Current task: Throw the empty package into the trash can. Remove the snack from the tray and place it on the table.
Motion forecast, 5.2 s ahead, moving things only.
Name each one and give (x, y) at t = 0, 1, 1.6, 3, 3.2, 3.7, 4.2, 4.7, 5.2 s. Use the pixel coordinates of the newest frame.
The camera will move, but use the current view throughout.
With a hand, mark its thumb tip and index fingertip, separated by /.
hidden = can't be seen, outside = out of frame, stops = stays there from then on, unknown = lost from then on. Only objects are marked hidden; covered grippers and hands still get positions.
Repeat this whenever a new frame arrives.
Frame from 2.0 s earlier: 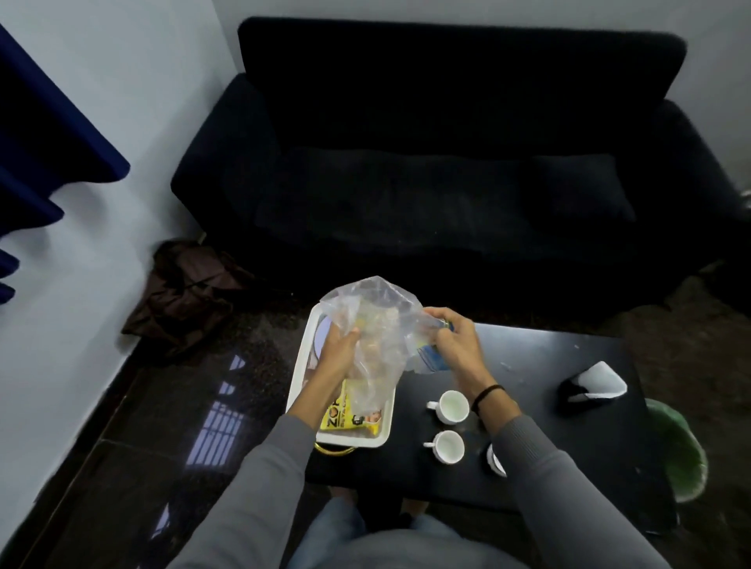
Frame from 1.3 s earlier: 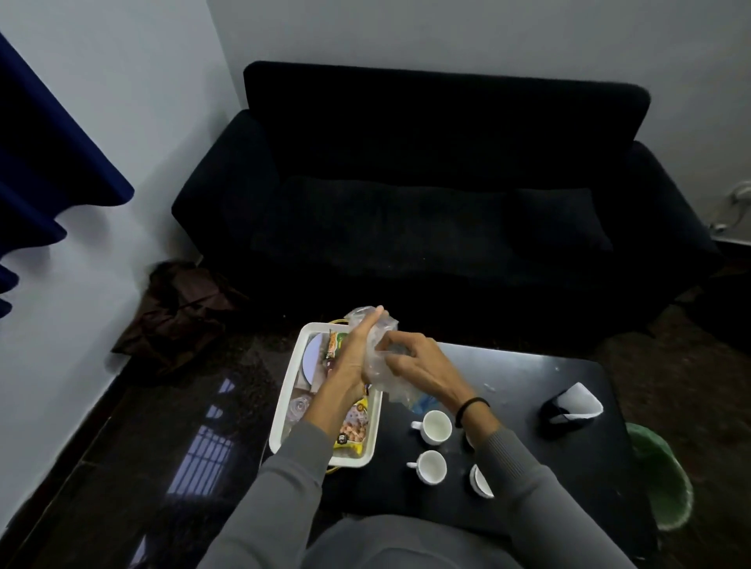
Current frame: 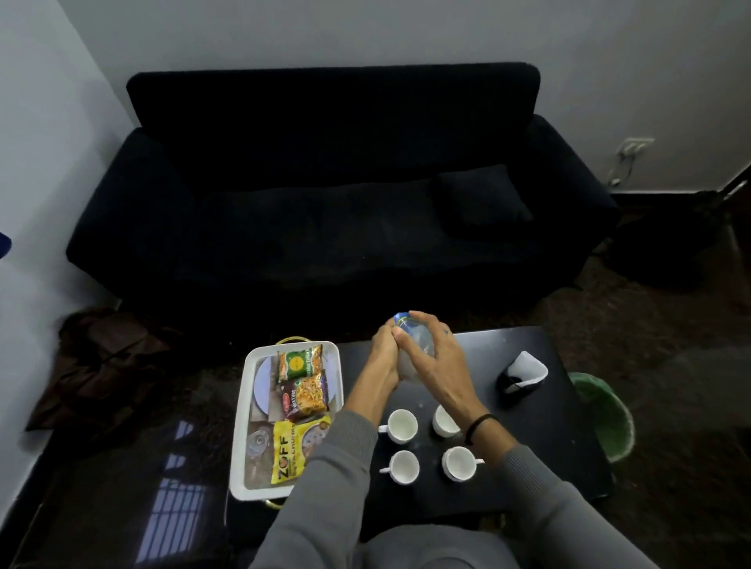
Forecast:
clear plastic bag with blue trim: (411, 343) (614, 392) (617, 416) (598, 415) (598, 415) hidden hidden hidden hidden
yellow Zoff soya chunks packet: (299, 448) (299, 448) (299, 448) (299, 448) (299, 448) (299, 448) (305, 445) (300, 442) (332, 389)
left hand: (400, 321)/(416, 328) (595, 379)/(602, 389) (609, 404)/(603, 400) (572, 393)/(580, 388) (527, 389)/(534, 384) (378, 399)/(384, 391) (294, 447)/(267, 454) (296, 441)/(287, 435) (320, 377)/(315, 374)
right hand: (399, 331)/(409, 314) (615, 374)/(609, 371) (620, 419)/(626, 421) (579, 385)/(581, 382) (533, 381)/(534, 378) (381, 387)/(382, 383) (314, 443)/(310, 433) (306, 439)/(311, 416) (330, 374)/(332, 374)

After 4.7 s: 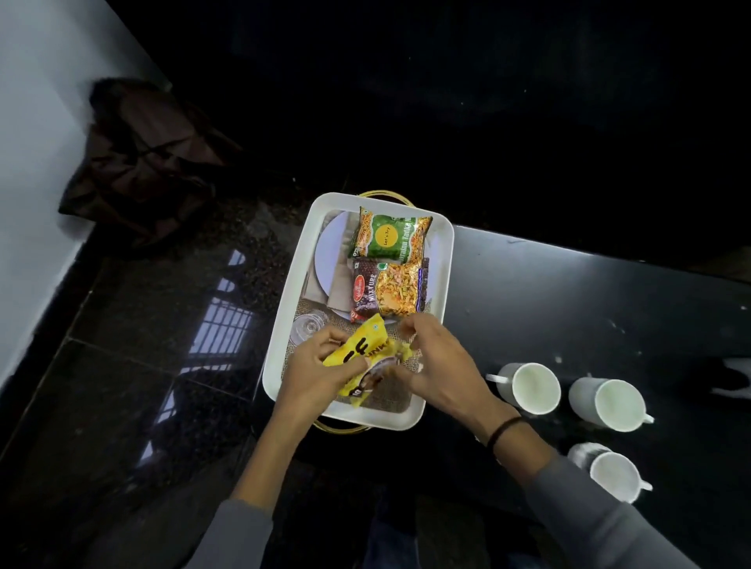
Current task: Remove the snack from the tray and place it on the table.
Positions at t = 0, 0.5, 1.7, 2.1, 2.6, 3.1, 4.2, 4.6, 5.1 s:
yellow Zoff soya chunks packet: (370, 358) (446, 304) (501, 281) (509, 278) (512, 284) stops
maroon mixture snack packet: (388, 289) (388, 289) (388, 289) (388, 289) (384, 296) (387, 308) (586, 301) stops
left hand: (367, 361)/(355, 348) (443, 283)/(427, 271) (460, 306)/(478, 278) (468, 306)/(467, 292) (370, 302)/(380, 319) (384, 295)/(373, 291) (538, 303)/(539, 274) (540, 307)/(542, 271) (459, 272)/(449, 251)
right hand: (383, 364)/(397, 331) (465, 285)/(460, 282) (517, 294)/(518, 286) (495, 296)/(496, 287) (386, 295)/(383, 283) (392, 313)/(408, 277) (602, 299)/(616, 274) (575, 307)/(579, 273) (471, 270)/(470, 238)

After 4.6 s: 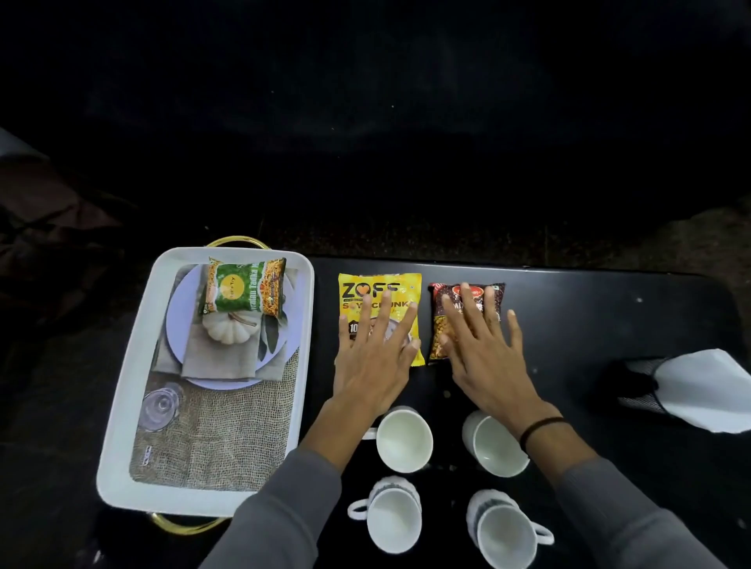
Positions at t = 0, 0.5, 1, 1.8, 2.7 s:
green snack packet: (243, 287) (243, 287) (235, 302) (326, 293) (539, 327)
left hand: (411, 338)/(409, 297) (298, 319)/(292, 295) (213, 309)/(219, 314) (313, 294)/(310, 287) (490, 348)/(495, 309)
right hand: (447, 334)/(449, 293) (311, 314)/(314, 276) (226, 306)/(238, 290) (312, 302)/(336, 284) (524, 337)/(527, 311)

